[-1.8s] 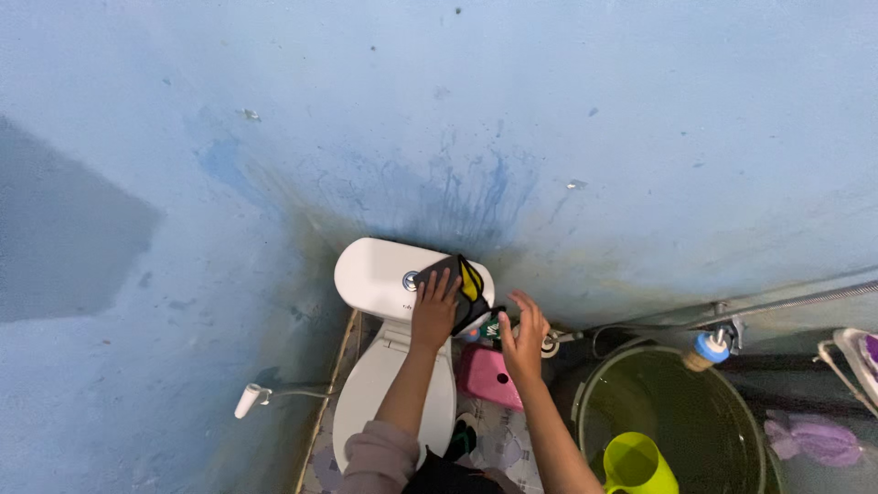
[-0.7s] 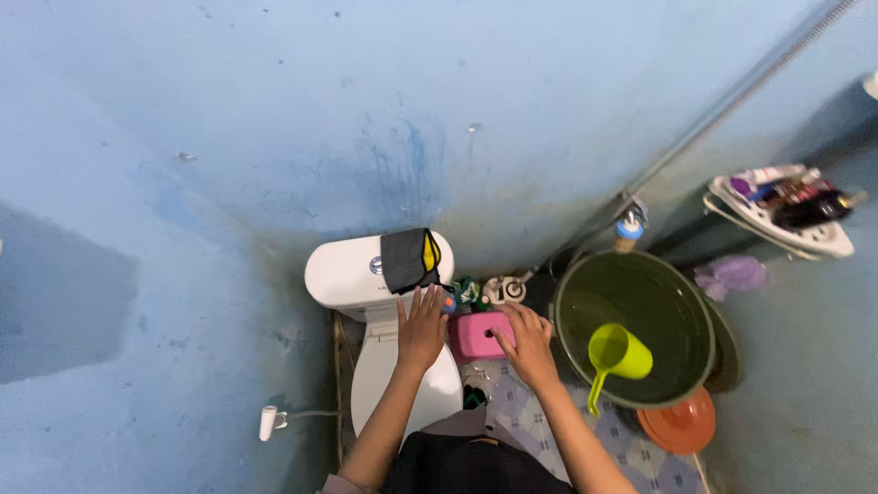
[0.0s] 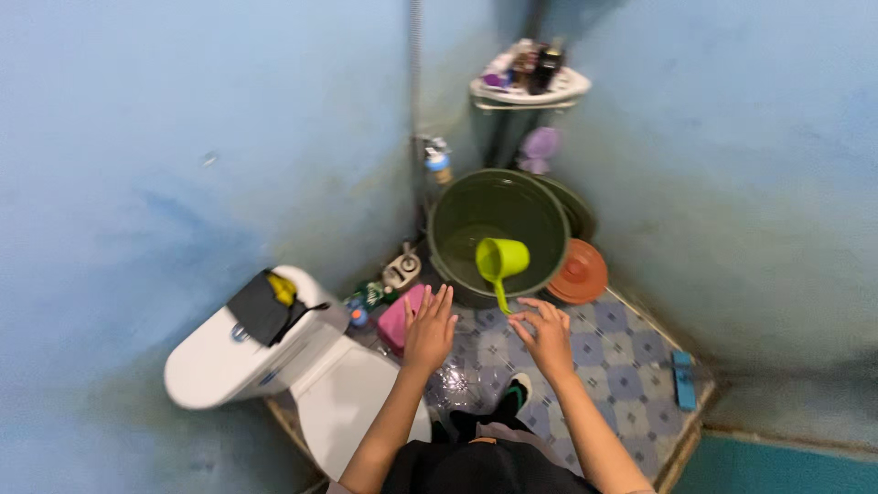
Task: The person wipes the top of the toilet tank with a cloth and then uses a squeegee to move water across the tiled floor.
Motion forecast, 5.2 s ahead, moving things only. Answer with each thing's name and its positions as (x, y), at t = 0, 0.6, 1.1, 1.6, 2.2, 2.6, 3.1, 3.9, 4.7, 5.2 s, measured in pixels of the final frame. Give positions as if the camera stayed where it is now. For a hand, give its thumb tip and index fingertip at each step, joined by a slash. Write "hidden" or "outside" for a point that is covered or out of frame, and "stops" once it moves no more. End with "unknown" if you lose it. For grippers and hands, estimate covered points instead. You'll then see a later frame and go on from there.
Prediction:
blue floor squeegee with gray handle: (685, 380) (685, 380) (685, 380) (685, 380) (685, 380) (685, 380) outside outside outside outside
left hand: (453, 317)/(447, 288) (767, 387)/(787, 359) outside outside outside outside outside outside outside outside
right hand: (511, 326)/(513, 320) (848, 468)/(847, 465) outside outside outside outside outside outside outside outside

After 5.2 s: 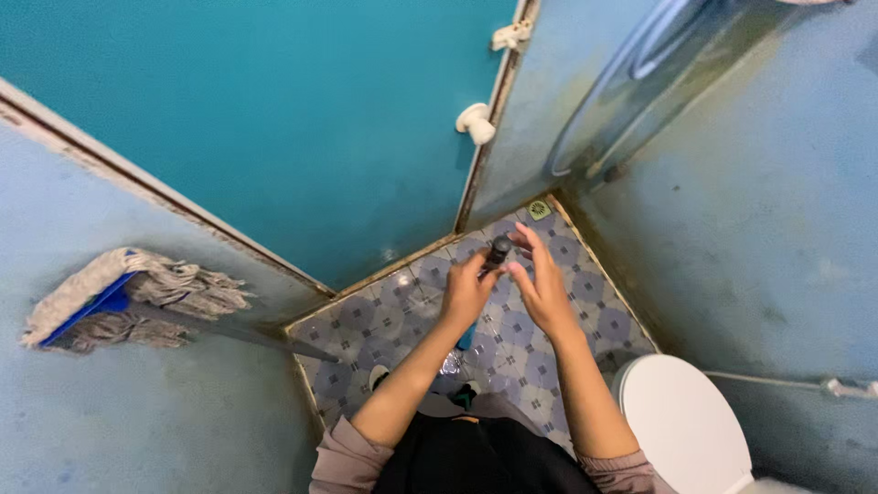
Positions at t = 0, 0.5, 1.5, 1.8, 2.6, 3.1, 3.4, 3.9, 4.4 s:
blue floor squeegee with gray handle: (484, 277) (512, 277) (493, 305) (493, 305) (521, 278) (540, 247) (536, 251) (499, 277) (524, 248)
left hand: (501, 270)/(496, 256) (521, 279)/(521, 270) (503, 356)/(483, 344) (495, 354)/(479, 345) (523, 318)/(508, 323) (542, 296)/(528, 305) (534, 293)/(520, 305) (474, 301)/(456, 317) (501, 274)/(485, 288)
right hand: (509, 263)/(519, 224) (509, 274)/(517, 253) (471, 333)/(472, 328) (469, 327)/(471, 322) (495, 315)/(495, 306) (514, 297)/(519, 283) (508, 293)/(512, 284) (456, 309)/(462, 305) (483, 282)/(489, 278)

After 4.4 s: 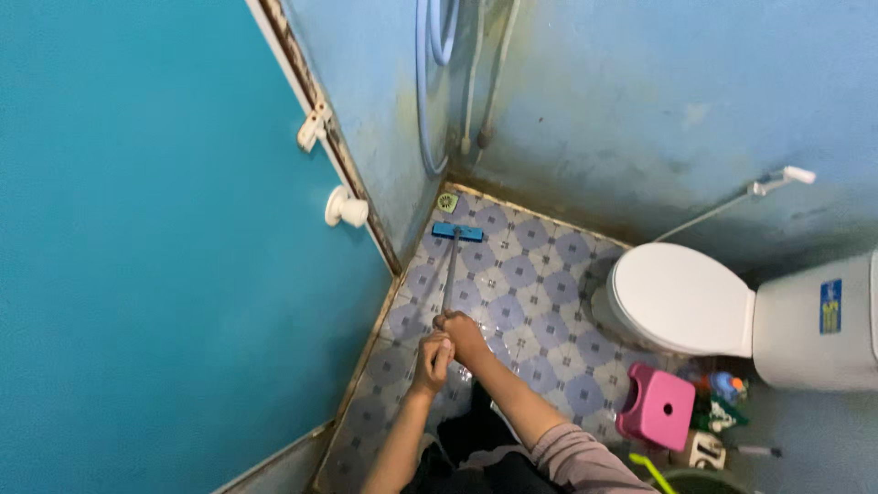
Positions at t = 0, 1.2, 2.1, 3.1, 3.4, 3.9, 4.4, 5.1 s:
blue floor squeegee with gray handle: (453, 261) (447, 263) (477, 219) (478, 280) (504, 270) (539, 244) (540, 250) (546, 270)
left hand: (448, 339)/(443, 358) (437, 342)/(431, 361) (464, 288)/(458, 306) (462, 349)/(451, 368) (488, 346)/(475, 363) (533, 322)/(522, 338) (531, 324)/(518, 340) (526, 335)/(515, 351)
right hand: (438, 339)/(441, 330) (428, 341)/(432, 334) (457, 294)/(458, 289) (451, 347)/(454, 340) (471, 340)/(477, 334) (507, 316)/(510, 309) (506, 318)/(509, 313) (507, 330)/(512, 324)

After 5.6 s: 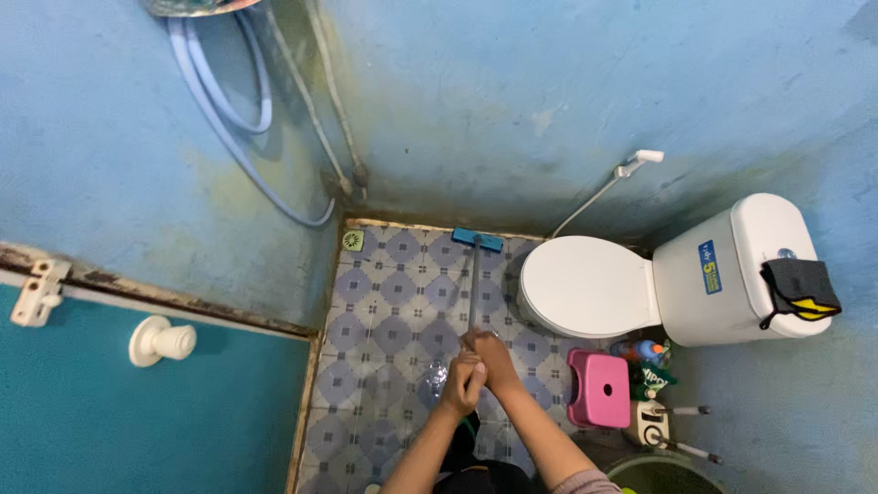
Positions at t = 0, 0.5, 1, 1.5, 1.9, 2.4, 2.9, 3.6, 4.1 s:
blue floor squeegee with gray handle: (475, 272) (483, 274) (492, 302) (497, 267) (499, 262) (487, 315) (476, 357) (470, 384) (478, 372)
left hand: (483, 366)/(475, 381) (485, 368)/(477, 383) (493, 379)/(484, 398) (492, 354)/(484, 371) (496, 354)/(488, 370) (483, 409)/(473, 425) (471, 465)/(460, 477) (460, 479)/(448, 493) (466, 471)/(457, 482)
right hand: (464, 353)/(467, 347) (467, 353)/(469, 347) (473, 365)/(477, 362) (474, 346)/(478, 340) (478, 344)/(481, 338) (464, 393)/(468, 385) (451, 429)/(456, 418) (441, 442)/(450, 436) (451, 435)/(456, 426)

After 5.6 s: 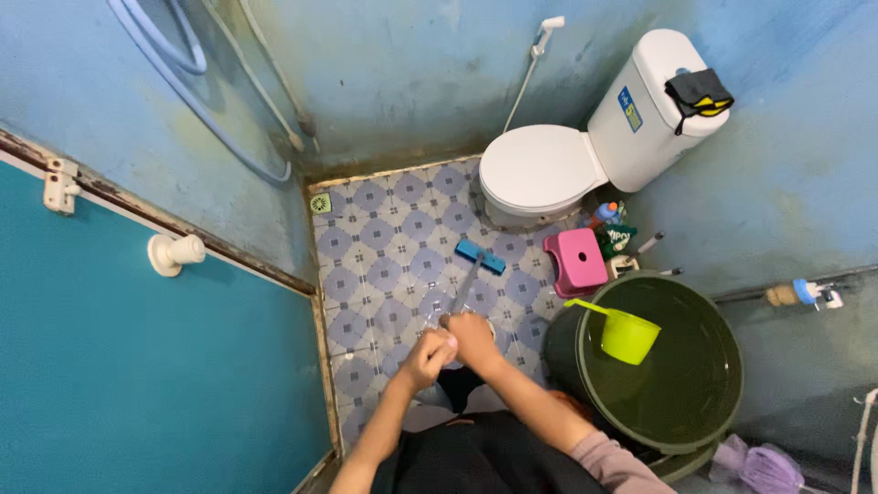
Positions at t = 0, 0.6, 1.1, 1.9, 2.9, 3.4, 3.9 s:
blue floor squeegee with gray handle: (472, 276) (495, 241) (520, 234) (464, 246) (405, 230) (409, 207) (398, 224)
left hand: (451, 343)/(438, 358) (467, 273)/(451, 287) (465, 251)/(461, 267) (408, 286)/(402, 292) (391, 304)/(391, 308) (402, 276)/(404, 284) (392, 268)/(404, 291)
right hand: (443, 337)/(448, 329) (459, 279)/(460, 272) (470, 270)/(471, 262) (413, 294)/(422, 285) (390, 302)/(386, 294) (405, 282)/(404, 276) (400, 284)/(397, 280)

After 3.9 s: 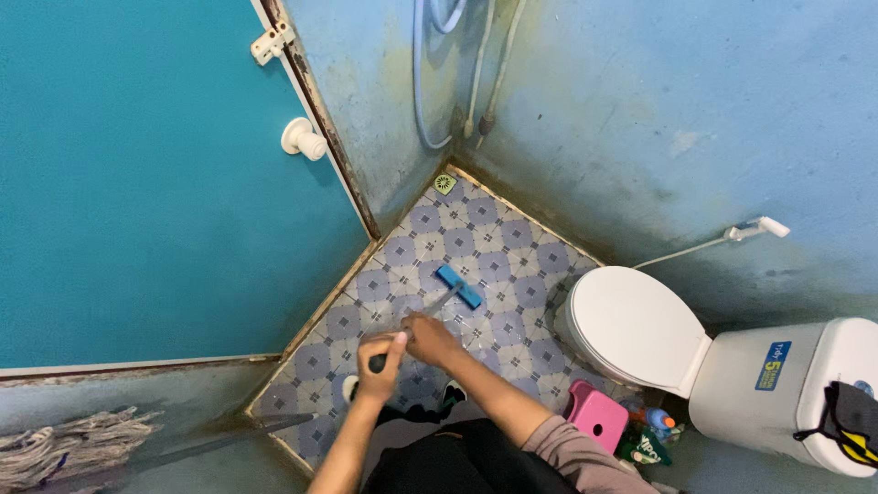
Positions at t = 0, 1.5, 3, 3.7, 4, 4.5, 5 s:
blue floor squeegee with gray handle: (446, 298) (410, 230) (432, 208) (468, 225) (475, 208) stops
left hand: (401, 336)/(392, 361) (379, 290)/(364, 310) (442, 262)/(439, 282) (477, 276)/(469, 298) (484, 262)/(478, 282) (499, 267)/(491, 288) (501, 263)/(494, 282)
right hand: (402, 340)/(405, 333) (377, 289)/(384, 286) (431, 277)/(430, 268) (462, 285)/(462, 281) (467, 273)/(466, 263) (479, 277)/(475, 268) (478, 271)/(471, 263)

